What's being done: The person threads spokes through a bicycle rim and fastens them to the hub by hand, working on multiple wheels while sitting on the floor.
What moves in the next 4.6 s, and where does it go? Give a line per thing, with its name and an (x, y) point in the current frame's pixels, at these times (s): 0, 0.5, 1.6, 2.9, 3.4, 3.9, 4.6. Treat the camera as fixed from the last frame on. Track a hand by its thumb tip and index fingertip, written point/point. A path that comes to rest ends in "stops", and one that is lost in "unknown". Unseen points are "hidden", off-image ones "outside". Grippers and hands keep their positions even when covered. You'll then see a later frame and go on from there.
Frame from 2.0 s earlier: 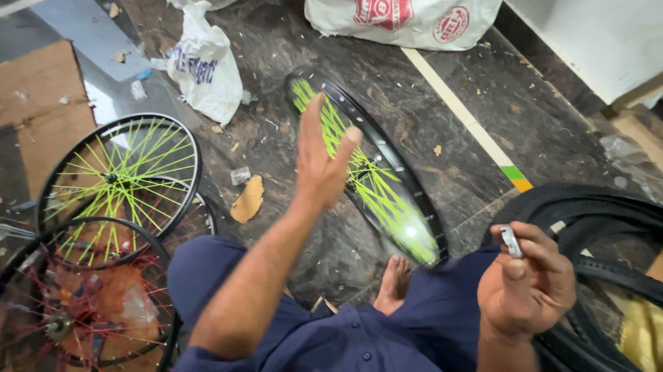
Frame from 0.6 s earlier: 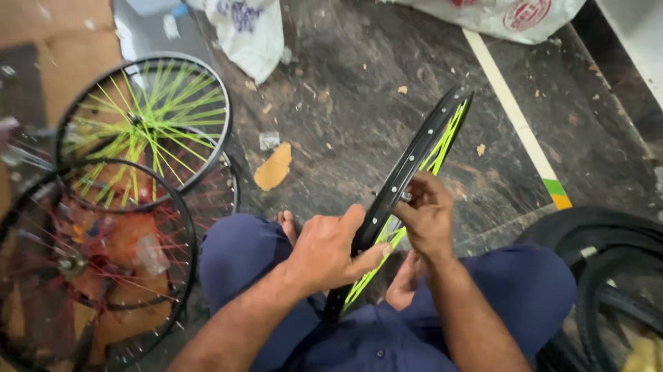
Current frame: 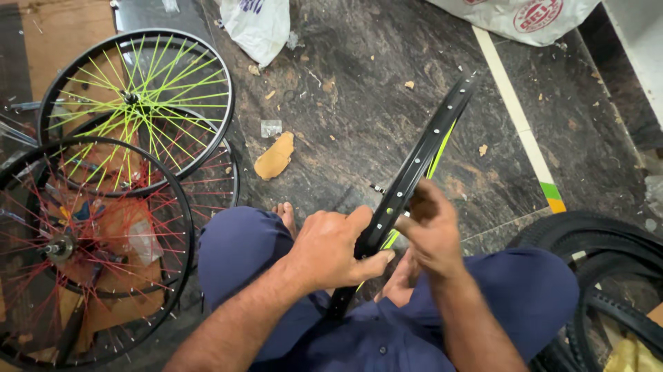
black bicycle wheel with neon green spokes: (404, 192) (404, 202) (417, 198) (401, 198) (402, 202) (387, 206) (390, 161)
small silver spoke wrench: hidden hidden hidden hidden (402, 236) (391, 222) (415, 196)
left hand: (390, 260)/(361, 238) (388, 260)/(360, 238) (378, 277)/(350, 258) (366, 280)/(339, 262) (366, 282)/(341, 263) (378, 226)/(360, 182) (375, 178)/(350, 139)
right hand: (399, 217)/(408, 191) (407, 211)/(417, 201) (409, 235)/(413, 220) (378, 237)/(387, 211) (388, 239)/(398, 227) (388, 234)/(392, 223) (417, 208)/(423, 199)

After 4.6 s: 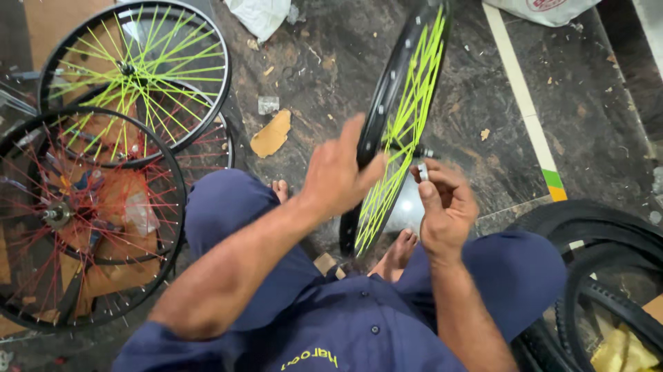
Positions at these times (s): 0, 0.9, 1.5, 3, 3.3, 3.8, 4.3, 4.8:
black bicycle wheel with neon green spokes: (399, 134) (409, 165) (406, 160) (412, 168) (414, 166) (415, 164) (409, 162) (411, 157)
small silver spoke wrench: (423, 173) (390, 201) (391, 193) (393, 206) (399, 202) (397, 206) (421, 181) (395, 184)
left hand: (383, 150)/(360, 110) (372, 218)/(356, 186) (374, 218)/(345, 208) (380, 225)/(350, 211) (383, 231)/(352, 213) (385, 232)/(355, 210) (392, 184)/(381, 150) (383, 214)/(364, 160)
right hand: (424, 185)/(430, 175) (398, 196)/(401, 188) (378, 202)/(384, 173) (387, 212)/(394, 188) (390, 208)/(404, 194) (394, 214)/(402, 202) (410, 193)/(421, 186) (396, 186)/(390, 177)

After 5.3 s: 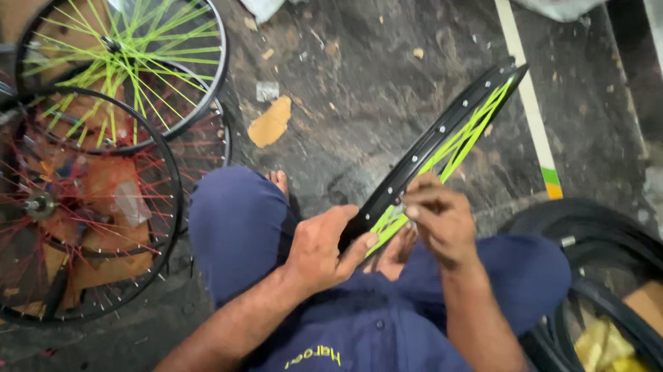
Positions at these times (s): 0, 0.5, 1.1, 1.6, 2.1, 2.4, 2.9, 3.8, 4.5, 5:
black bicycle wheel with neon green spokes: (428, 165) (427, 167) (430, 167) (428, 170) (426, 172) (425, 175) (423, 176) (417, 179) (448, 162) (450, 157)
small silver spoke wrench: (399, 208) (409, 201) (411, 206) (411, 204) (412, 211) (412, 211) (418, 207) (406, 210) (397, 188) (402, 194)
left hand: (376, 238)/(361, 208) (376, 242)/(366, 217) (377, 245)/(363, 219) (376, 243)/(362, 221) (375, 248)/(361, 224) (377, 247)/(361, 226) (372, 246)/(359, 224) (386, 228)/(373, 201) (383, 212)/(378, 181) (392, 225)/(376, 180)
right hand: (401, 209)/(404, 190) (391, 207)/(399, 191) (394, 214)/(399, 186) (396, 210)/(406, 194) (417, 216)/(416, 203) (397, 210)/(410, 187) (401, 211)/(413, 188) (405, 210)/(410, 199) (398, 185)/(399, 177) (382, 198)/(392, 176)

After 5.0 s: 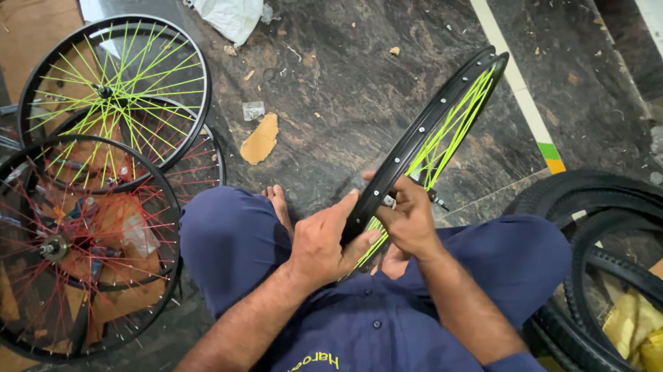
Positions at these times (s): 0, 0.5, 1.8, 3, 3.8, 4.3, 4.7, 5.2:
black bicycle wheel with neon green spokes: (423, 161) (414, 164) (404, 157) (399, 165) (417, 151) (415, 150) (411, 146) (407, 151)
small silver spoke wrench: (388, 202) (390, 203) (393, 201) hidden (404, 190) (392, 191) (392, 193) (386, 199)
left hand: (378, 237)/(355, 195) (374, 231)/(352, 197) (376, 232)/(355, 198) (377, 239)/(355, 204) (369, 212)/(350, 178) (375, 221)/(355, 185) (373, 221)/(354, 191) (372, 218)/(353, 193)
right hand: (370, 208)/(375, 185) (388, 218)/(390, 193) (383, 213)/(385, 180) (387, 214)/(388, 184) (390, 190)/(395, 180) (371, 193)/(379, 168) (380, 205)/(383, 172) (385, 199)/(395, 187)

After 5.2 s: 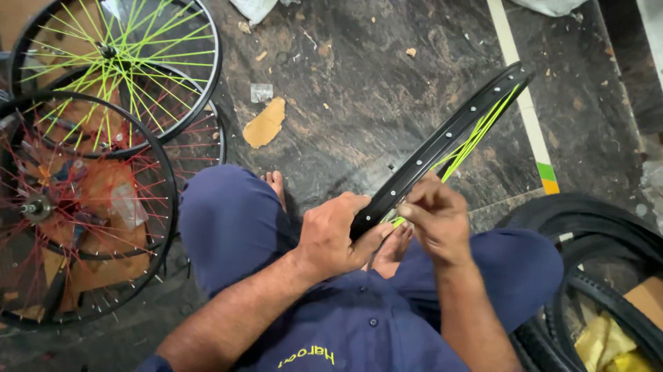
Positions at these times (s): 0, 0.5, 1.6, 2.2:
black bicycle wheel with neon green spokes: (430, 165) (430, 165) (425, 172) (444, 167)
left hand: (386, 229)/(370, 202) (389, 231)/(369, 204) (435, 167)/(409, 133) (396, 225)/(378, 181)
right hand: (397, 209)/(408, 198) (391, 213)/(400, 183) (401, 199)/(397, 190) (412, 186)/(403, 186)

